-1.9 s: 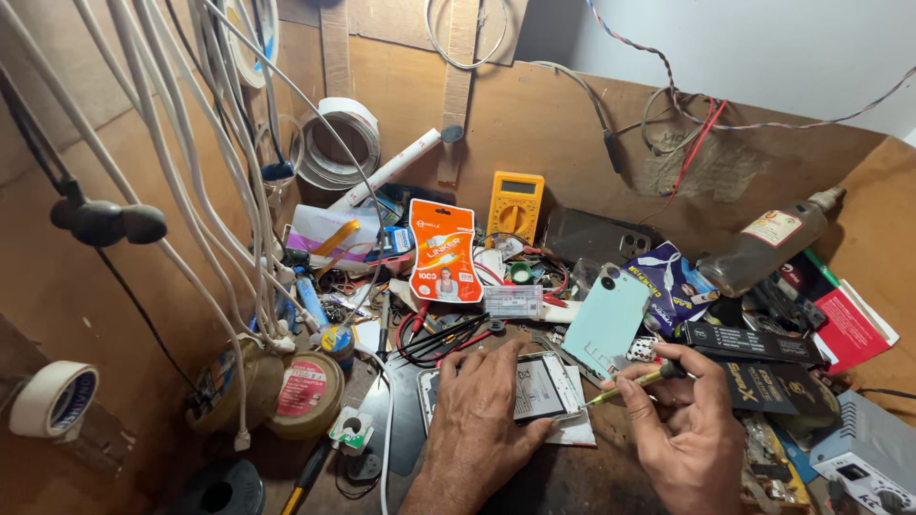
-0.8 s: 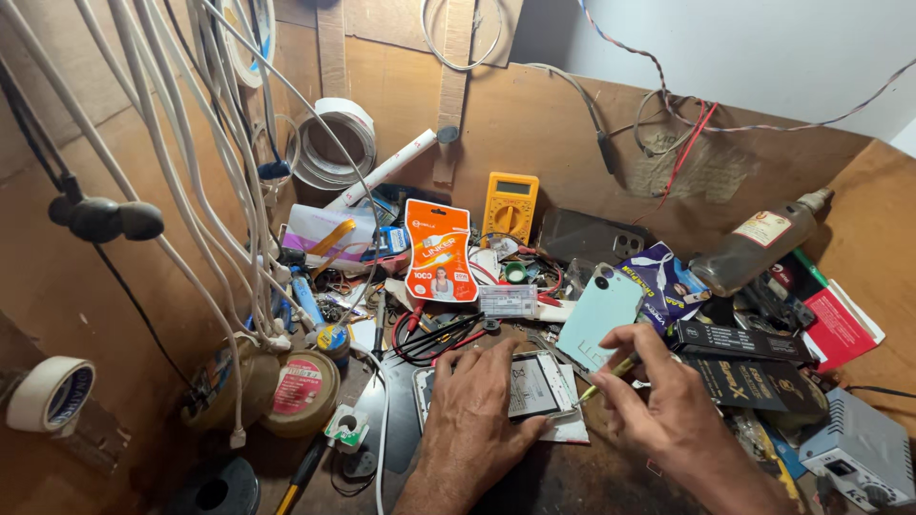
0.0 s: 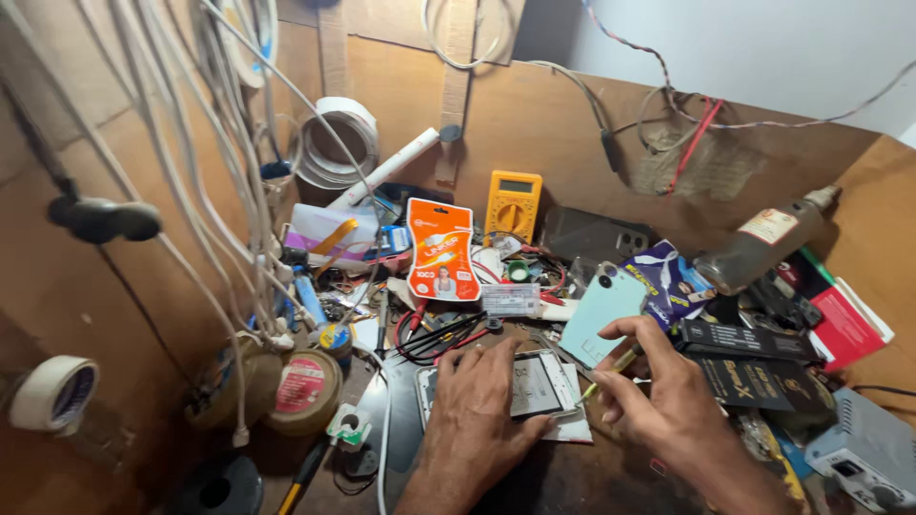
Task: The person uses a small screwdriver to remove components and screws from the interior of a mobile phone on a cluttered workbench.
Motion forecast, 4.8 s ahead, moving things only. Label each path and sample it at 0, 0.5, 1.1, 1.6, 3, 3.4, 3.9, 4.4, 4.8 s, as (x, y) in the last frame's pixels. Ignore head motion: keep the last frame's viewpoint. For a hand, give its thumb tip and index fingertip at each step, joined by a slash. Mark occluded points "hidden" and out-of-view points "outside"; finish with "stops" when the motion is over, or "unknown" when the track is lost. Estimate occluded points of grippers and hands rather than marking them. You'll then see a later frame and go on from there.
opened mobile phone: (517, 388) (521, 388) (521, 387) (521, 389) (552, 412) (560, 411) (538, 373) (496, 382) (504, 413)
small yellow-green screwdriver: (611, 373) (618, 374) (612, 376) (617, 374) hidden hidden (600, 395) (664, 399) (660, 418)
left hand: (546, 425)/(515, 340) (550, 427)/(523, 340) (549, 425)/(525, 340) (550, 430)/(518, 343) (541, 460)/(564, 355) (553, 460)/(556, 321) (538, 402)/(530, 375) (483, 354)/(495, 337) (491, 380)/(504, 370)
right hand: (594, 376)/(603, 340) (603, 382)/(609, 340) (597, 381)/(603, 345) (593, 368)/(623, 342) (582, 476)/(566, 362) (590, 476)/(585, 385) (547, 446)/(601, 378) (610, 392)/(641, 390) (610, 413)/(633, 420)

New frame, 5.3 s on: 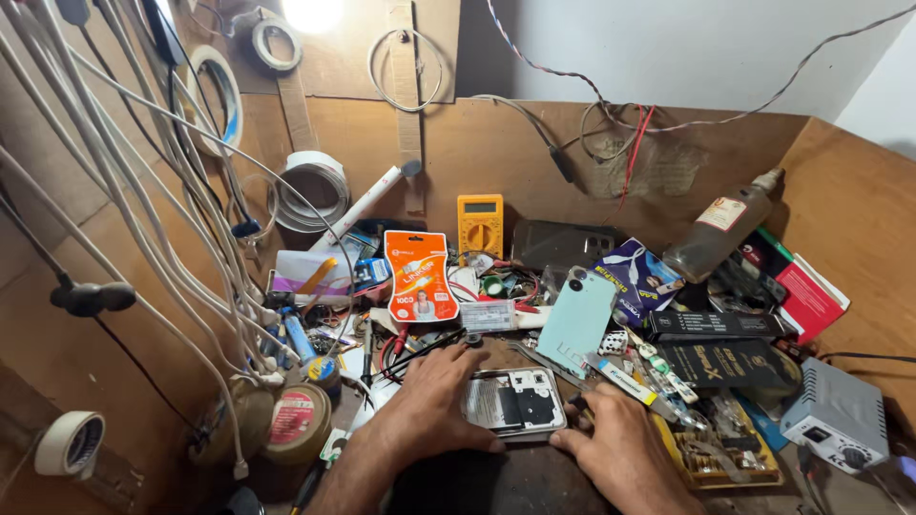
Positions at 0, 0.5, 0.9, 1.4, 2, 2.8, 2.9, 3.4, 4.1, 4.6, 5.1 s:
opened mobile phone: (490, 402) (481, 388) (481, 384) (482, 385) (484, 390) (480, 392) stops
small yellow-green screwdriver: (578, 416) (606, 374) (619, 384) (603, 395) (564, 350) (538, 353) (533, 352) (523, 358) (539, 353) (547, 324) (532, 332)
flat white pad with red edge: (521, 436) (519, 412) stops
left hand: (497, 453)/(488, 348) (489, 431)/(456, 335) (491, 423)/(458, 335) (492, 424)/(459, 340) (494, 429)/(457, 347) stops
right hand: (552, 439)/(577, 412) (586, 372)/(596, 377) (592, 398)/(604, 399) (584, 404)/(600, 385) (544, 357)/(549, 360) (516, 359)/(531, 356) (512, 361)/(528, 357) (505, 365)/(517, 355) (515, 358)/(526, 357) (540, 331)/(544, 309) (524, 340)/(543, 296)

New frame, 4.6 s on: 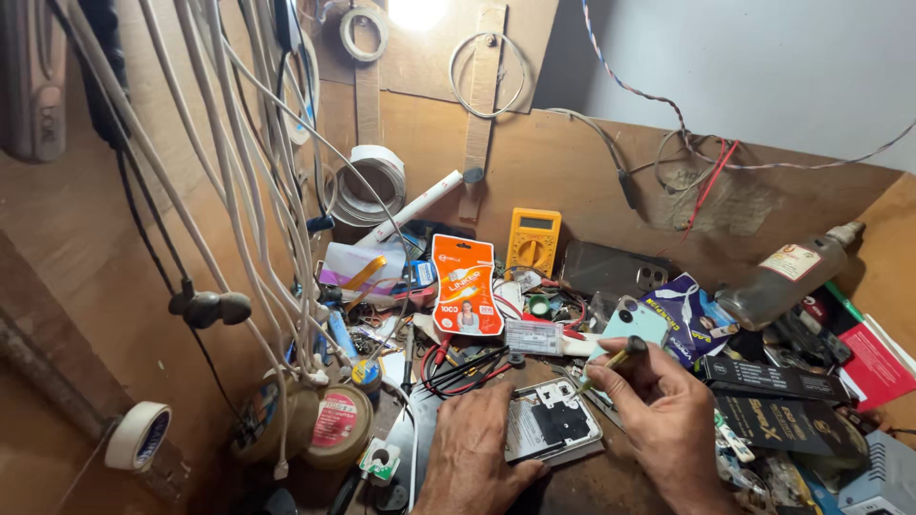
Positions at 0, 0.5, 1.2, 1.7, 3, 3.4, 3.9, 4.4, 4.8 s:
small yellow-green screwdriver: (607, 368) (594, 374) (586, 376) (579, 372) (578, 372) (583, 370) (580, 373) (682, 382) (655, 443)
right hand: (599, 374)/(605, 350) (584, 382)/(610, 338) (570, 380)/(594, 355) (559, 371)/(570, 344) (562, 375)/(581, 348) (560, 378)/(568, 345) (561, 376)/(584, 354) (669, 392)/(670, 380) (624, 463)/(653, 468)

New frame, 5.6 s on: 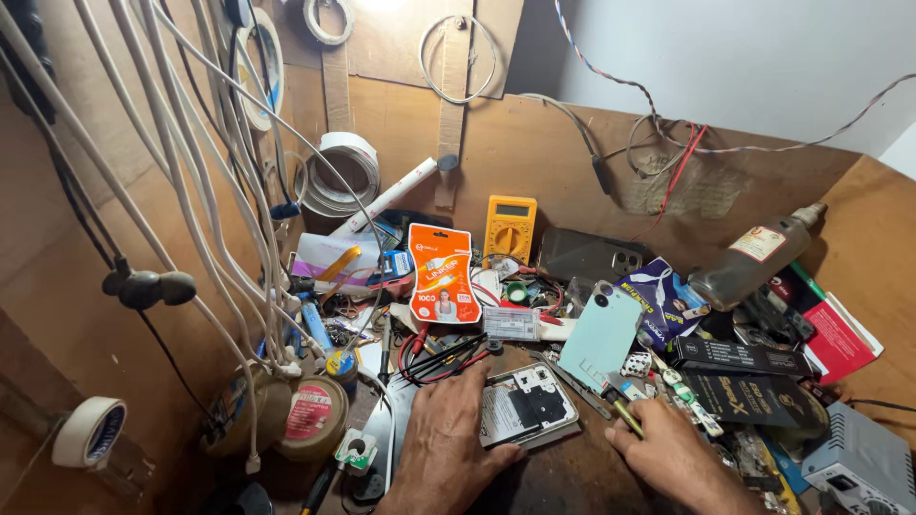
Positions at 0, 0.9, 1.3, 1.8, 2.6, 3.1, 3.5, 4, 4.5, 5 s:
small yellow-green screwdriver: (627, 416) (557, 365) (541, 371) (551, 366) (544, 364) (572, 355) (573, 323) (565, 343) stops
right hand: (611, 433)/(630, 435) (533, 363)/(540, 362) (529, 377)/(534, 362) (533, 369)/(541, 372) (522, 370)/(543, 368) (542, 350)/(550, 355) (557, 334)/(560, 320) (556, 347)/(588, 302) stops

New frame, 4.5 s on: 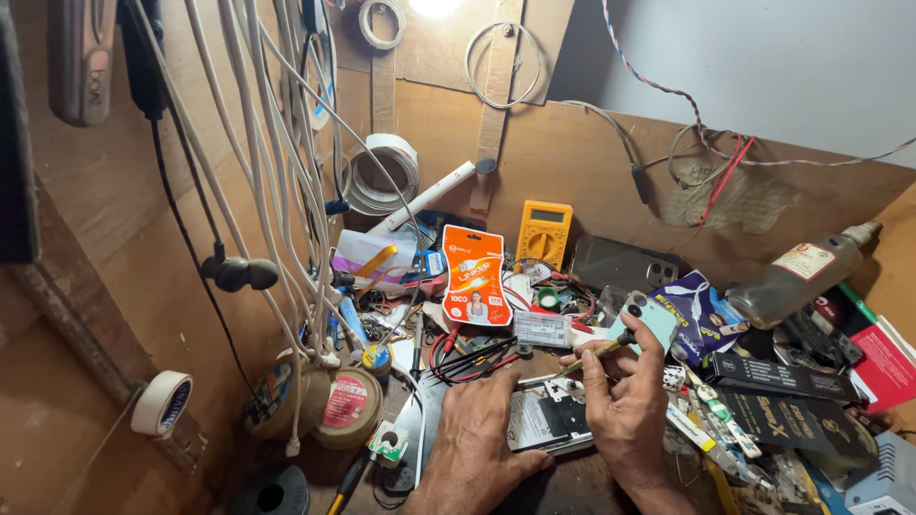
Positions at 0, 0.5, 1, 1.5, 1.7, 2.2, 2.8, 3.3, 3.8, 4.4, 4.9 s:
small yellow-green screwdriver: (597, 352) (596, 354) (593, 350) (587, 347) (586, 342) (582, 338) (581, 333) (581, 332) (589, 332) (610, 332) (572, 374)
right hand: (588, 358)/(621, 314) (587, 360)/(619, 316) (576, 357)/(605, 320) (567, 353)/(575, 337) (565, 342)/(581, 323) (563, 344)/(575, 329) (559, 344)/(584, 306) (565, 349)/(584, 297) (570, 341)/(587, 301) (610, 337)/(629, 296) (547, 378)/(564, 369)

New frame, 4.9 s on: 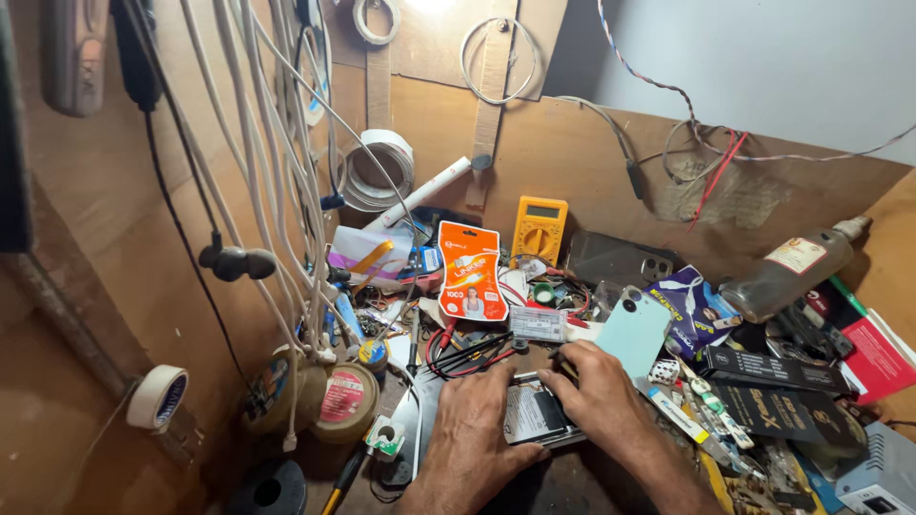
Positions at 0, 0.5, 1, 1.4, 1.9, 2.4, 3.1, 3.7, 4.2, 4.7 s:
small yellow-green screwdriver: (567, 369) (606, 361) (678, 417) (678, 441) (659, 430) (646, 439) (663, 436) stops
right hand: (543, 373)/(560, 364) (591, 364)/(599, 362) (651, 419)/(666, 423) (641, 449)/(660, 457) (643, 434)/(656, 438) (621, 435)/(639, 430) (636, 433)/(650, 436) stops

